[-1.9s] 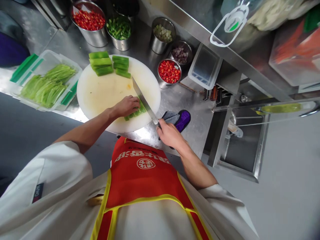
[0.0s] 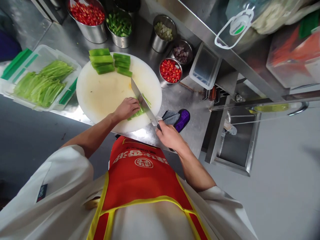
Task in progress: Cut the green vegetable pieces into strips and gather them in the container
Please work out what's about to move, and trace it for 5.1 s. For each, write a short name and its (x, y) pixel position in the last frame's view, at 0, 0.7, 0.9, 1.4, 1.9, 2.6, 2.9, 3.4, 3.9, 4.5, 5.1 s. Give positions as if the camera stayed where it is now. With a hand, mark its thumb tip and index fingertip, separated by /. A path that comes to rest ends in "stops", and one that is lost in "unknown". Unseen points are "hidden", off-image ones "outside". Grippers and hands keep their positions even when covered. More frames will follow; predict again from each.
steel cleaver with black handle: (145, 105) (142, 103) (142, 104) (140, 103) (140, 103) (140, 101) (138, 102) (138, 102) (136, 102) stops
left hand: (140, 109)/(140, 110) (139, 109)/(140, 110) (139, 109)/(140, 110) (137, 104)/(137, 105) (135, 103)/(135, 104) (134, 112)/(135, 113) (134, 112)/(136, 112) (135, 112)/(136, 112) (135, 112)/(136, 113) (135, 112)/(135, 113) (131, 112)/(133, 112)
right hand: (155, 128)/(154, 126) (152, 126)/(152, 125) (155, 129)/(154, 128) (151, 126)/(151, 125) (153, 127)/(152, 126) (152, 126)/(151, 123) (151, 126)/(149, 124) (150, 127)/(149, 125) (149, 127)/(148, 126) (147, 128)/(147, 127) (145, 128)/(145, 127)

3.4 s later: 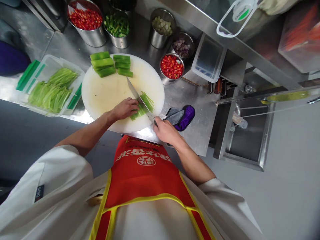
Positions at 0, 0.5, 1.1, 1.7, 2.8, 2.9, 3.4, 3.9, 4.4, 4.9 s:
steel cleaver with black handle: (141, 101) (139, 102) (138, 103) (138, 103) (139, 107) (137, 106) (138, 107) (138, 105) (137, 103) (136, 107)
right hand: (154, 126)/(153, 124) (153, 126)/(152, 125) (151, 127)/(151, 126) (150, 127)/(149, 125) (151, 131)/(150, 130) (150, 130)/(149, 129) (150, 131)/(150, 130) (149, 129)/(149, 128) (148, 127)/(148, 127) (150, 133)/(149, 132)

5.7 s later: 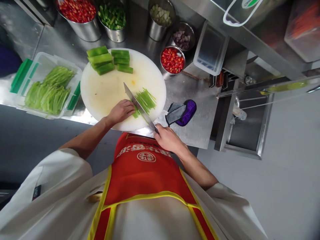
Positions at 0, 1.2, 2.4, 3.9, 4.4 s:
steel cleaver with black handle: (141, 109) (139, 109) (137, 106) (135, 107) (134, 108)

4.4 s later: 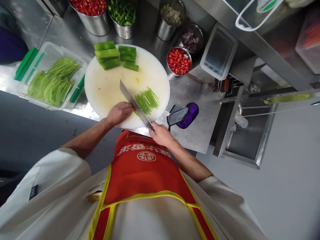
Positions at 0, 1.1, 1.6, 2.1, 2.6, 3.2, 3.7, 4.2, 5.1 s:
steel cleaver with black handle: (136, 106) (155, 93) (144, 97) (139, 122) (185, 116) (160, 110) (136, 121) (86, 100) (95, 96)
bunch of thin green vegetable slices: (146, 101) (148, 107) (146, 92) (142, 100) (142, 105) (142, 100) (128, 102) (79, 75) hidden
left hand: (133, 112)/(134, 113) (145, 106)/(146, 103) (140, 99)/(140, 89) (151, 104)/(154, 91) (153, 103)/(151, 102) (147, 103)/(138, 94) (131, 106)/(131, 97) (80, 75)/(71, 56) unknown
right hand: (151, 130)/(150, 129) (161, 125)/(161, 121) (155, 129)/(147, 115) (155, 145)/(143, 138) (202, 141)/(194, 139) (176, 123)/(173, 132) (151, 131)/(152, 139) (96, 115)/(101, 122) (98, 127)/(103, 129)

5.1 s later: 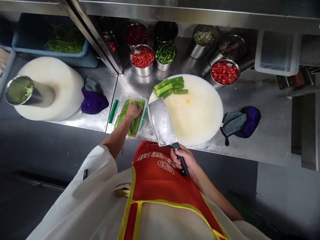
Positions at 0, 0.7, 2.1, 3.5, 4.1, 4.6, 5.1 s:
steel cleaver with black handle: (163, 124) (180, 125) (217, 120) (210, 114) (208, 114) (208, 115) (203, 114)
green vegetable block: hidden (164, 94) (167, 105) (177, 114) (186, 113) (189, 114) (186, 114)
right hand: (174, 151)/(176, 152) (187, 157)/(187, 158) (232, 145)/(228, 144) (222, 137)/(217, 133) (228, 135)/(219, 130) (232, 137)/(222, 131) (233, 140)/(220, 134)

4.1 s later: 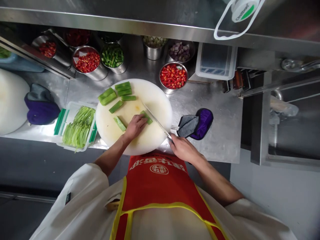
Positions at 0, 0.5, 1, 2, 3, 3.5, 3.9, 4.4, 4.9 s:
steel cleaver with black handle: (157, 121) (156, 123) (150, 122) (150, 120) (145, 114) (148, 118) (148, 119) (152, 118) (153, 120)
green vegetable block: (146, 118) (149, 119) (146, 119) (146, 119) (147, 118) (146, 118) (148, 119) (152, 118) (154, 117)
right hand: (171, 143)/(168, 137) (173, 146)/(168, 139) (172, 149)/(166, 142) (168, 143)/(164, 136) (164, 139)/(160, 134) (168, 145)/(163, 140) (167, 144)/(163, 138) (168, 142)/(164, 136) (169, 143)/(166, 137)

